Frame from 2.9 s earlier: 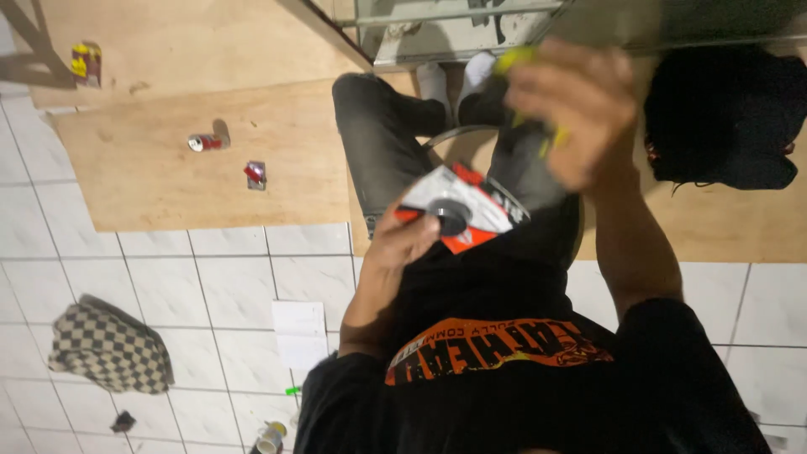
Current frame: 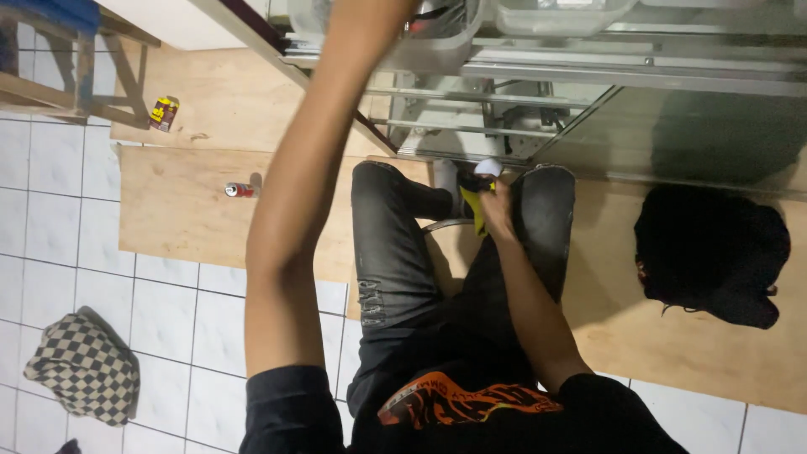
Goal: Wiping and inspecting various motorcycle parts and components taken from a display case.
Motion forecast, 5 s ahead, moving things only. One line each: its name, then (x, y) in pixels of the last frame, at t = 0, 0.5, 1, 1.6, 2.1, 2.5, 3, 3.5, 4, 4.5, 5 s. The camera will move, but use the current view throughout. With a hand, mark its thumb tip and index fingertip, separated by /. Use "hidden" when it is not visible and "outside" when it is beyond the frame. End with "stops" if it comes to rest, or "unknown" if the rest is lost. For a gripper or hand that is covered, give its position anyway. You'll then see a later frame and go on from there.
yellow and dark gray cleaning cloth: (474, 198) (473, 199) (477, 197) (493, 224) (571, 161) (502, 194) (481, 212) (497, 225) (478, 220) (453, 227) (444, 237)
black and red brake kit blister pack: hidden hidden (398, 14) (404, 156) (390, 178) (406, 176) (397, 186) (407, 210) (443, 233) (422, 221) (425, 212)
right hand: (484, 191)/(476, 178) (479, 190)/(477, 174) (483, 186)/(482, 170) (489, 184)/(488, 176) (577, 168)/(594, 155) (480, 262)/(495, 224) (447, 255)/(450, 233) (462, 276)/(457, 271) (487, 236)/(475, 193) (460, 247)/(452, 207) (452, 236)/(450, 212)

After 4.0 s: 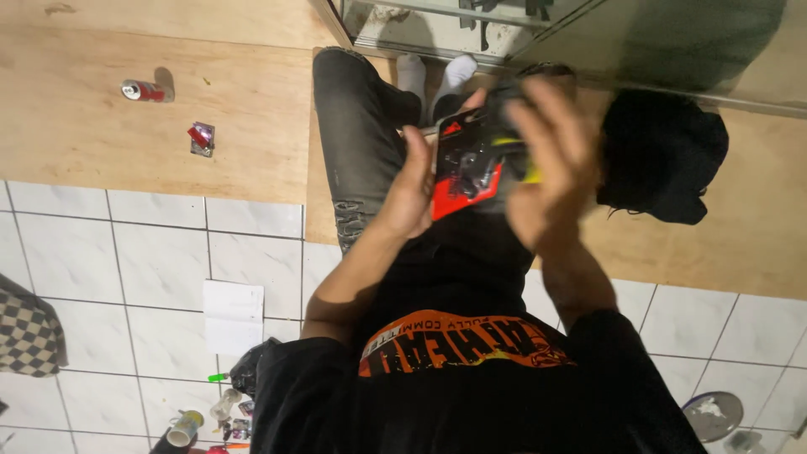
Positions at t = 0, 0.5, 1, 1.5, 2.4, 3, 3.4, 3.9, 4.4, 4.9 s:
yellow and dark gray cleaning cloth: (520, 145) (498, 161) (486, 175) (483, 220) (498, 138) (450, 170) (470, 141) (507, 148) (488, 154) (443, 181)
black and red brake kit blister pack: (467, 161) (443, 147) (439, 131) (410, 120) (438, 163) (426, 212) (431, 176) (424, 172) (426, 180) (436, 153)
left hand: (409, 126)/(480, 96) (397, 137)/(462, 87) (373, 129)/(446, 69) (351, 114)/(394, 48) (418, 140)/(454, 137) (381, 133)/(463, 99) (382, 136)/(456, 103) (353, 135)/(437, 90) (351, 148)/(436, 100) (365, 124)/(455, 86)
right hand: (529, 166)/(521, 108) (504, 186)/(501, 134) (494, 172)/(498, 142) (464, 236)/(464, 197) (467, 192)/(459, 175) (443, 195)/(439, 164) (442, 181)/(448, 132) (491, 197)/(483, 164) (470, 209)/(455, 157) (412, 232)/(396, 195)

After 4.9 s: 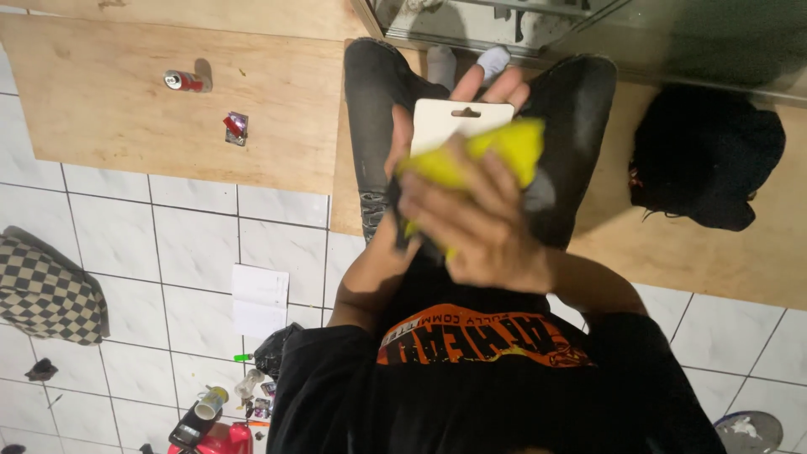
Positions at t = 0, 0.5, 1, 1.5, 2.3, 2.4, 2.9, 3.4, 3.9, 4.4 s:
yellow and dark gray cleaning cloth: (464, 174) (499, 156) (557, 110) (559, 88) (483, 167) (527, 125) (539, 88) (519, 191) (581, 109) (484, 258)
black and red brake kit blister pack: (459, 145) (455, 153) (452, 156) (446, 148) (471, 144) (452, 171) (451, 147) (472, 121) (452, 173) (438, 138)
left hand: (389, 113)/(482, 77) (403, 108)/(491, 83) (402, 115)/(477, 76) (384, 121)/(447, 69) (376, 142)/(444, 74) (378, 157)/(468, 107) (397, 123)/(455, 72) (452, 103)/(451, 59) (457, 140)/(484, 113) (356, 122)/(469, 62)
right hand: (429, 224)/(415, 186) (444, 215)/(428, 181) (536, 159)/(521, 113) (552, 143)/(550, 89) (440, 238)/(425, 221) (459, 171)/(452, 155) (491, 114)/(500, 102) (523, 176)/(519, 146) (608, 92)/(643, 67) (474, 252)/(475, 221)

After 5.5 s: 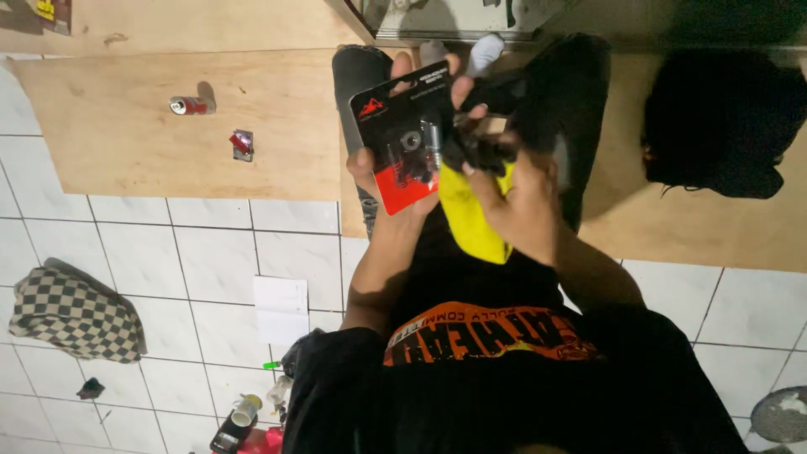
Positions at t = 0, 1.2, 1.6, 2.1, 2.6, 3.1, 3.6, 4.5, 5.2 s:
yellow and dark gray cleaning cloth: (477, 189) (486, 186) (498, 118) (516, 118) (548, 166) (500, 204) (462, 194) (532, 142) (501, 190)
black and red brake kit blister pack: (406, 139) (441, 142) (445, 153) (446, 151) (436, 126) (423, 109) (446, 114) (435, 150) (469, 107)
left hand: (364, 153)/(413, 68) (409, 155)/(435, 70) (418, 124)/(472, 81) (413, 123)/(478, 72) (371, 114)/(404, 44) (368, 95)/(383, 33) (379, 83)/(432, 40) (398, 154)/(398, 72) (425, 117)/(407, 58)
right hand: (471, 169)/(484, 148) (478, 188)/(490, 144) (460, 163)/(458, 136) (481, 177)/(490, 145) (535, 193)/(544, 151) (491, 241)/(491, 205) (454, 248)/(432, 239) (542, 151)/(568, 151) (520, 176)/(512, 149)

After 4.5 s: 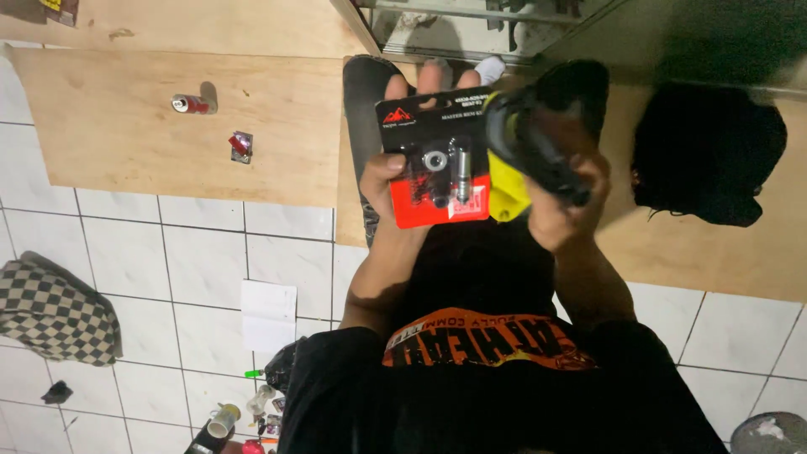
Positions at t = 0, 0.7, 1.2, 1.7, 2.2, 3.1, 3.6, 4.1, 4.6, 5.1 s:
yellow and dark gray cleaning cloth: (527, 154) (498, 199) (462, 229) (460, 187) (447, 236) (503, 189) (451, 217) (466, 173) (494, 143) (461, 192)
black and red brake kit blister pack: (436, 158) (468, 119) (428, 126) (459, 140) (416, 144) (442, 169) (447, 147) (438, 194) (443, 184) (449, 139)
left hand: (400, 161)/(402, 83) (426, 127)/(409, 71) (353, 109)/(430, 30) (382, 129)/(491, 88) (338, 127)/(412, 74) (362, 159)/(450, 116) (361, 156)/(465, 99) (422, 134)/(485, 126) (395, 128)/(455, 123) (378, 113)/(473, 85)
right hand: (537, 163)/(562, 163) (516, 187)/(509, 160) (454, 261)/(432, 249) (444, 220)/(419, 199) (446, 249)/(415, 233) (499, 203)/(508, 162) (457, 220)/(443, 197) (453, 173)/(455, 150) (454, 167)/(443, 141) (440, 224)/(417, 205)

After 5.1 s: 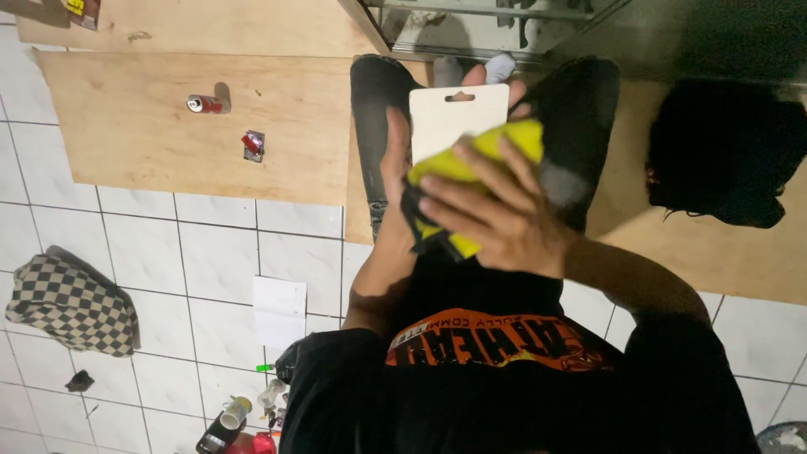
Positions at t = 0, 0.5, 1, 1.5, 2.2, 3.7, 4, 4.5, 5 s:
yellow and dark gray cleaning cloth: (469, 187) (512, 178) (601, 138) (566, 99) (512, 145) (509, 122) (487, 188) (523, 170) (516, 184)
black and red brake kit blister pack: (456, 132) (484, 121) (467, 111) (467, 166) (470, 168) (460, 144) (467, 132) (454, 128) (464, 140)
left hand: (385, 106)/(481, 78) (410, 108)/(450, 60) (400, 88)/(455, 50) (449, 111)/(494, 126) (441, 116)/(473, 121) (375, 135)/(456, 91) (382, 124)/(462, 75) (366, 121)/(411, 68) (409, 131)/(464, 89)
right hand: (447, 219)/(424, 200) (511, 164)/(513, 146) (593, 146)/(612, 116) (564, 96)/(562, 87) (491, 155)/(497, 136) (505, 150)/(481, 106) (491, 216)/(451, 191) (540, 195)/(524, 148) (496, 199)/(498, 170)

